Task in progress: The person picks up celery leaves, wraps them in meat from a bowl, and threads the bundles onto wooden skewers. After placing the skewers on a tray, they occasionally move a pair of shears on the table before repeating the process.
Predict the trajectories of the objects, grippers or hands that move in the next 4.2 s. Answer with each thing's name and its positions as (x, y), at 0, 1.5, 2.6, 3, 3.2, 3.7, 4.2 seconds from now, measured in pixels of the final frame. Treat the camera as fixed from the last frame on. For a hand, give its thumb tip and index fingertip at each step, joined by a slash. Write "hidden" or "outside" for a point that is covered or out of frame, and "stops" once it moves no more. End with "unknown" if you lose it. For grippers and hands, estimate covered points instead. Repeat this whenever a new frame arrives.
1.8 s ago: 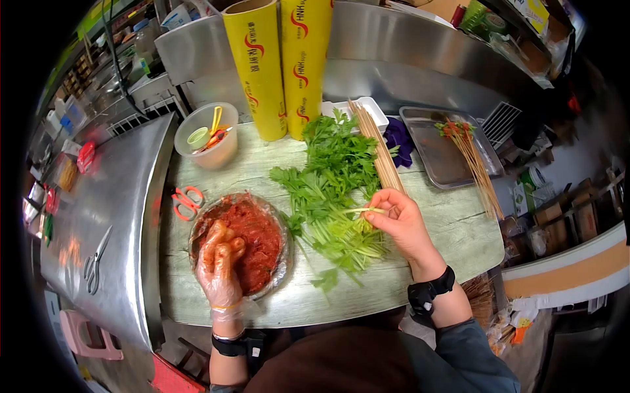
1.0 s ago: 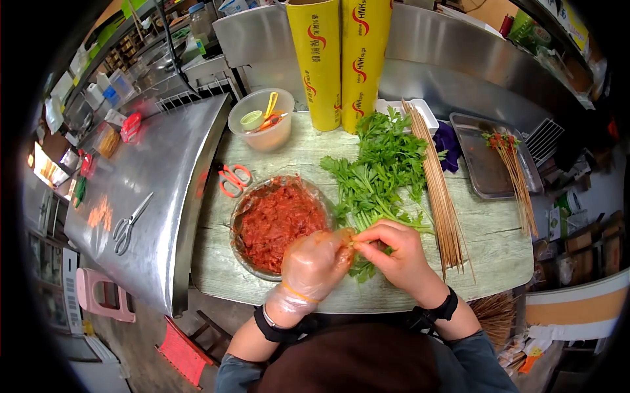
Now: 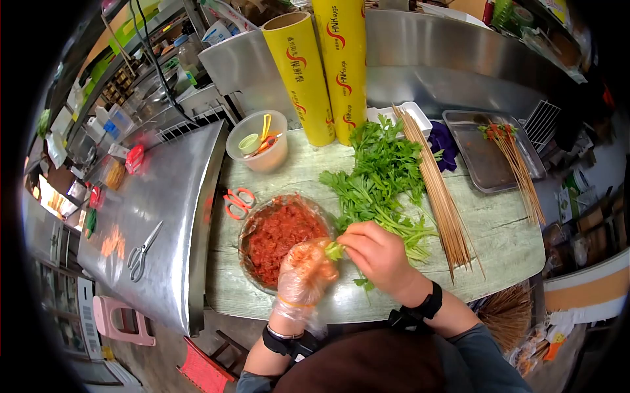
small celery sprig: (335, 252) (347, 266) (345, 274) (345, 275) (345, 275) (341, 271) (305, 253)
piece of marinated meat: hidden hidden (247, 238) (258, 240) (259, 242) (287, 248) (300, 253)
left hand: (318, 249)/(324, 239) (273, 273)/(268, 255) (251, 232)/(259, 236) (264, 245)/(265, 238) (268, 249)/(269, 241) (291, 249)/(294, 240) (304, 257)/(305, 240)
right hand: (348, 248)/(345, 237) (357, 266)/(357, 260) (353, 276)/(354, 272) (355, 276)/(355, 272) (355, 277)/(354, 271) (353, 275)/(350, 268) (311, 255)/(310, 248)

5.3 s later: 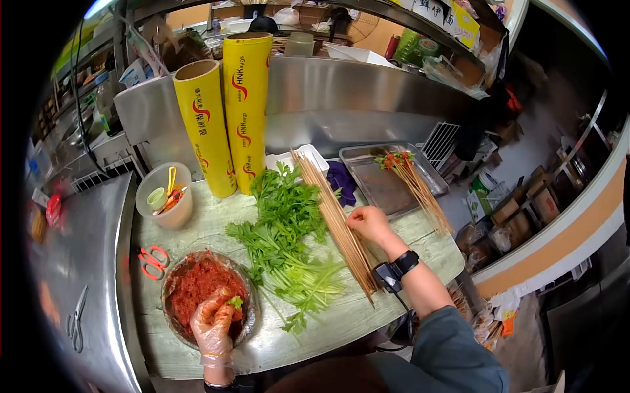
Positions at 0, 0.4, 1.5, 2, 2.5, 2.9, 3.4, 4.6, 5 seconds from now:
small celery sprig: (235, 302) (230, 301) (232, 298) (231, 294) (229, 292) (228, 294) (193, 289) (219, 281) (397, 161)
pair of wooden skewers: hidden (357, 164) (286, 253) (292, 246) (298, 242) (291, 236) (297, 310) (329, 282) (425, 195)
piece of marinated meat: (223, 306) (219, 305) (222, 300) (221, 298) (224, 300) (222, 299) (199, 298) (216, 292) (400, 163)
left hand: (226, 306)/(222, 299) (221, 305)/(217, 293) (224, 305)/(221, 292) (223, 304)/(217, 289) (215, 300)/(217, 289) (214, 304)/(218, 292) (193, 299)/(194, 283) (185, 299)/(176, 281) (187, 301)/(177, 283)
right hand: (347, 224)/(351, 222) (352, 216)/(351, 214) (272, 246)/(260, 257) (265, 250)/(259, 263) (259, 253)/(254, 263) (251, 252)/(247, 266) (247, 305)/(242, 305) (327, 281)/(318, 282) (433, 182)/(425, 177)

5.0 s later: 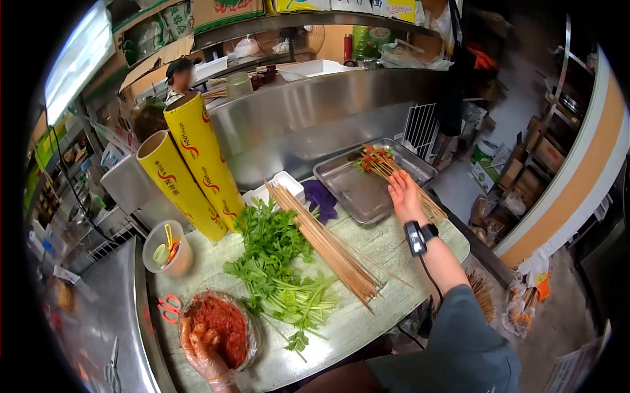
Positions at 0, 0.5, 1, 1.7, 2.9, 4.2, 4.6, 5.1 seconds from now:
leafy celery sprig: hidden hidden hidden (292, 260) (291, 315) (252, 339) (247, 331) (260, 337)
left hand: (193, 334)/(184, 321) (191, 334)/(185, 320) (190, 336)/(183, 324) (192, 336)/(186, 324) (193, 336)/(187, 322) (243, 337)/(247, 328) (229, 333)/(229, 326) (254, 346)/(248, 341)
right hand: (407, 174)/(399, 170) (369, 215)/(365, 216) (285, 285)/(283, 281) (295, 269)/(285, 268) (293, 301)/(281, 302) (262, 340)/(254, 339) (261, 338)/(245, 306) (261, 338)/(256, 334)

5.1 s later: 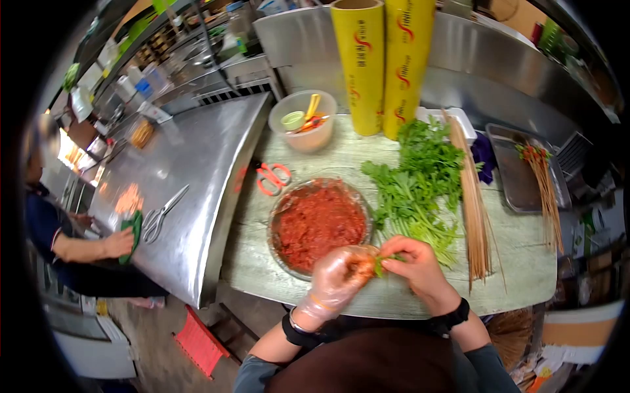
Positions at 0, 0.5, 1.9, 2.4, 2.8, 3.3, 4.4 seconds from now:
leafy celery sprig: (384, 262) (375, 284) (376, 285) (376, 286) (375, 286) (376, 285) (372, 291)
piece of marinated meat: hidden hidden hidden (311, 212) (296, 208) (294, 206) (304, 216)
left hand: (370, 269)/(366, 260) (282, 238)/(281, 229) (301, 221)/(299, 216) (313, 215)/(318, 209) (303, 205)/(307, 203) (294, 207)/(302, 201) (309, 222)/(312, 211)
right hand: (384, 264)/(383, 257) (383, 283)/(384, 277) (384, 285)/(383, 279) (384, 285)/(383, 280) (384, 285)/(383, 281) (384, 285)/(383, 281) (380, 289)/(381, 280)

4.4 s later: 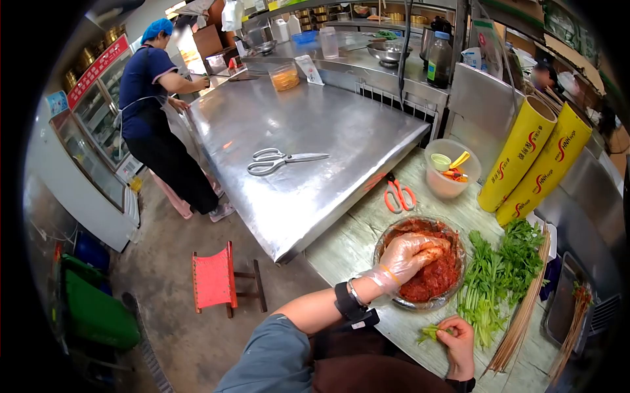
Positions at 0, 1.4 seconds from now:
leafy celery sprig: (430, 333) (459, 283)
piece of marinated meat: (435, 248) (443, 278)
left hand: (437, 254)/(442, 247) (443, 283)/(449, 273)
right hand: (437, 334)/(443, 328) (459, 286)/(465, 280)

